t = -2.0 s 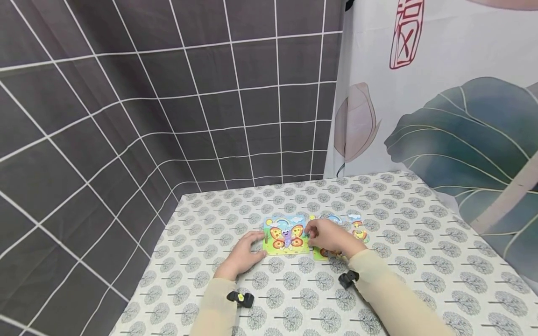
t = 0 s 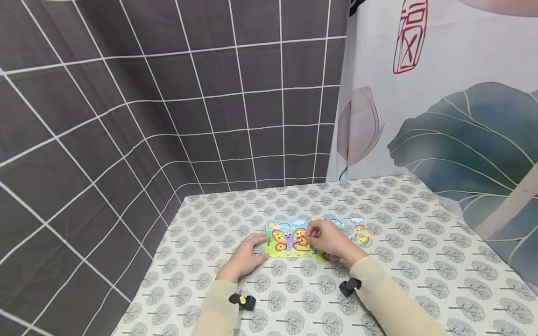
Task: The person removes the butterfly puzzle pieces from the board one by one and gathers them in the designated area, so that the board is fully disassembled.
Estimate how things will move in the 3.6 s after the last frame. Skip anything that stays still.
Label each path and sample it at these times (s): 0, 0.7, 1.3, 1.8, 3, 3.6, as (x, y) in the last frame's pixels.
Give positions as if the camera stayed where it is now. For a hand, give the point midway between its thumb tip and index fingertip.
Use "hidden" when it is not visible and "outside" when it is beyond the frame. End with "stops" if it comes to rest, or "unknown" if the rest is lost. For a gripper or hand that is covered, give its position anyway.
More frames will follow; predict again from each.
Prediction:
butterfly puzzle corner piece with red wing and green grass: (303, 244) (331, 241) (349, 245) (360, 249) (368, 255) (368, 256)
right hand: (312, 242) (340, 239) (358, 241) (369, 244) (376, 252) (375, 251)

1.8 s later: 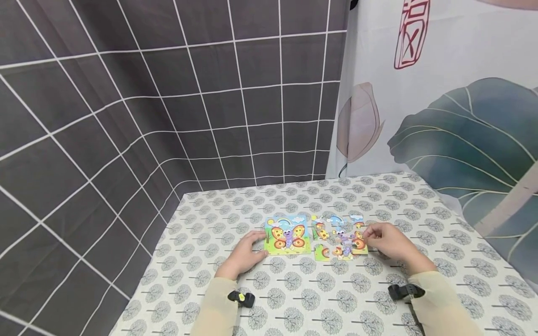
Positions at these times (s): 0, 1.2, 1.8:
butterfly puzzle corner piece with red wing and green grass: (359, 246) (367, 253) (367, 253)

